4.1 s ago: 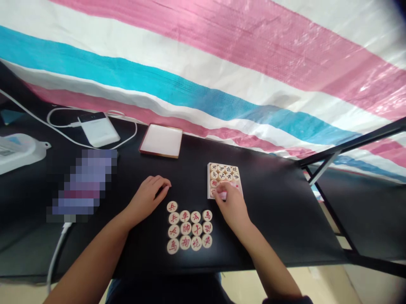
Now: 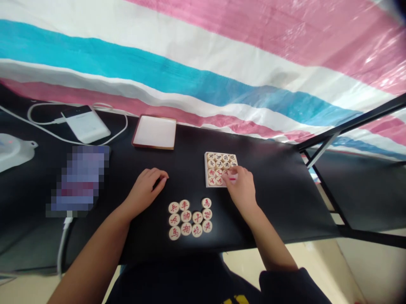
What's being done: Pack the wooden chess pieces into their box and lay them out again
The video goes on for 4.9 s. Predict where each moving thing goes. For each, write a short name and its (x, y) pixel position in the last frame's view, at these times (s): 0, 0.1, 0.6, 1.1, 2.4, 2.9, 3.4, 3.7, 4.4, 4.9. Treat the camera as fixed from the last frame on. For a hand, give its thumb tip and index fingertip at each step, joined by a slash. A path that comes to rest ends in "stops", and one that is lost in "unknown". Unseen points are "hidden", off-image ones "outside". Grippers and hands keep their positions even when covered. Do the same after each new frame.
round wooden chess piece: (185, 205) (185, 205) (185, 205) (185, 205) hidden (211, 206) (213, 203) (235, 172) stops
round wooden chess piece: (207, 203) (207, 203) (217, 189) (226, 180) stops
round wooden chess piece: (207, 214) (207, 214) (207, 214) (207, 214) (207, 214) (207, 214) (207, 214) (207, 214) (206, 221) (215, 200)
right hand: (226, 178)/(229, 174) (218, 186)/(222, 183) (218, 191)/(219, 190) (227, 182)/(229, 182) (198, 195)/(195, 194) (216, 214)/(205, 205) (217, 208)/(210, 199) (236, 176)/(238, 174) (216, 223)/(203, 218) (219, 204)/(218, 198)

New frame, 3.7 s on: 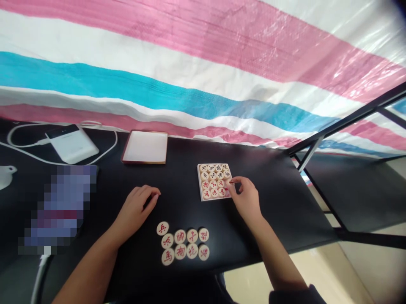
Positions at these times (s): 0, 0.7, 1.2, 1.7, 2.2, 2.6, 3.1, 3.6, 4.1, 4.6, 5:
round wooden chess piece: (163, 228) (163, 228) (163, 228) (163, 228) (163, 228) (160, 214) (157, 199) (154, 186) stops
round wooden chess piece: (180, 236) (180, 236) (180, 236) (180, 236) (180, 236) (179, 233) (175, 199) (170, 185) stops
round wooden chess piece: (192, 236) (192, 236) (192, 236) (192, 236) (192, 236) (189, 231) (184, 210) (180, 192) stops
round wooden chess piece: (204, 235) (202, 239) (210, 215) (231, 191) stops
round wooden chess piece: (168, 257) (168, 257) (168, 257) (168, 257) (168, 257) (166, 258) (166, 217) (162, 203) stops
round wooden chess piece: (181, 252) (181, 252) (181, 252) (181, 252) (181, 252) (177, 249) (176, 210) (172, 195) stops
round wooden chess piece: (192, 251) (192, 251) (192, 251) (192, 251) (192, 251) (191, 242) (184, 210) (184, 202) stops
round wooden chess piece: (204, 253) (204, 253) (204, 253) (204, 253) (202, 251) (199, 250) (195, 227) (191, 207) (208, 189) (207, 187) (206, 186)
left hand: (159, 198)/(159, 197) (158, 198)/(160, 198) (158, 198)/(159, 197) (158, 198)/(160, 197) (157, 202)/(160, 199) (172, 270)/(184, 233) (173, 222)/(180, 198) (156, 197)/(159, 176) (153, 195)/(156, 178) (154, 196)/(157, 178) (151, 196)/(159, 184)
right hand: (230, 188)/(232, 185) (213, 241)/(199, 236) (214, 220)/(213, 213) (230, 192)/(231, 188) (201, 260)/(196, 243) (185, 253)/(185, 224) (177, 217)/(179, 200) (185, 209)/(186, 195) (207, 194)/(210, 188) (198, 198)/(197, 191) (186, 205)/(184, 200)

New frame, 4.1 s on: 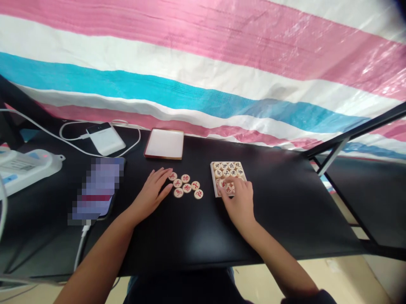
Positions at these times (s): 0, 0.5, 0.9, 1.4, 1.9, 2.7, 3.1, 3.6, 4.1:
round wooden chess piece: (195, 185) (195, 185) (195, 185) (195, 185) (195, 185) (238, 181) (235, 180) stops
round wooden chess piece: (199, 194) (199, 194) (199, 194) (228, 182) stops
right hand: (221, 188)/(223, 183) (212, 191)/(211, 185) (200, 198)/(198, 193) (230, 185)/(233, 181) (217, 187)/(215, 179) (239, 181)/(243, 180) (237, 184)/(238, 181) (189, 195)/(186, 185) (198, 196)/(197, 186)

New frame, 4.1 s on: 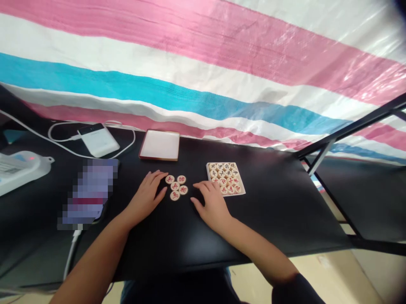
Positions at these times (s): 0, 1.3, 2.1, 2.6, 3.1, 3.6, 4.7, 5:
round wooden chess piece: (181, 180) (181, 180) (181, 180) (181, 180) (181, 180) (200, 191) (224, 190) (224, 190)
round wooden chess piece: (174, 195) (174, 195) (174, 195) (217, 189) hidden hidden (217, 191) (217, 191)
round wooden chess piece: (183, 189) (236, 181) stops
right hand: (194, 197)/(192, 187) (236, 182)/(237, 180) (175, 202)/(176, 191) (215, 190)/(218, 187) (214, 191)/(211, 187) (195, 190)/(192, 181) (226, 194)/(224, 191) (216, 196)/(214, 188)

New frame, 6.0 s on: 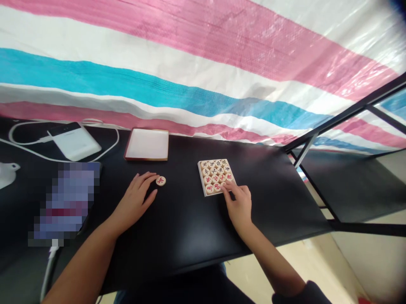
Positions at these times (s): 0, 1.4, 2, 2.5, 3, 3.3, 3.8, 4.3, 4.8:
printed chess box lid: (147, 144) (147, 144) (147, 144) (147, 144) (147, 144) (147, 144) (150, 148) (210, 172) (220, 170)
round wooden chess piece: (161, 181) (193, 197) (232, 184) (232, 185) (233, 185) (233, 185) (234, 184) hidden hidden
left hand: (157, 190)/(160, 177) (154, 189)/(156, 175) (154, 189)/(155, 176) (153, 189)/(155, 176) (152, 189)/(154, 176) (152, 186)/(154, 175) (152, 162)/(156, 164) (195, 167)/(193, 161) (207, 167)/(200, 157)
right hand: (226, 188)/(225, 187) (197, 198)/(196, 191) (235, 188)/(230, 185) (230, 189)/(230, 180) (210, 182)/(207, 169) (229, 176)/(227, 167) (244, 176)/(242, 173) (237, 172)/(231, 163) (238, 169)/(233, 162)

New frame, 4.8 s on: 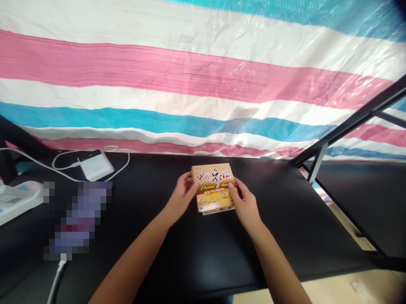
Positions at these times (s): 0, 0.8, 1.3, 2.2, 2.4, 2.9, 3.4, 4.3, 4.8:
printed chess box lid: (214, 187) (217, 191) (218, 193) (211, 196) (205, 198) (168, 183) (167, 176) stops
left hand: (199, 185)/(195, 175) (208, 197)/(207, 178) (212, 205)/(215, 188) (205, 214)/(207, 192) (194, 220)/(198, 194) (154, 201)/(157, 183) (148, 204)/(149, 201) (156, 213)/(155, 215) (155, 212)/(155, 215)
right hand: (231, 186)/(229, 179) (231, 187)/(230, 184) (232, 190)/(231, 189) (226, 195)/(228, 184) (219, 197)/(221, 185) (182, 181)/(186, 171) (209, 178)/(208, 182) (215, 192)/(218, 202) (215, 191)/(218, 201)

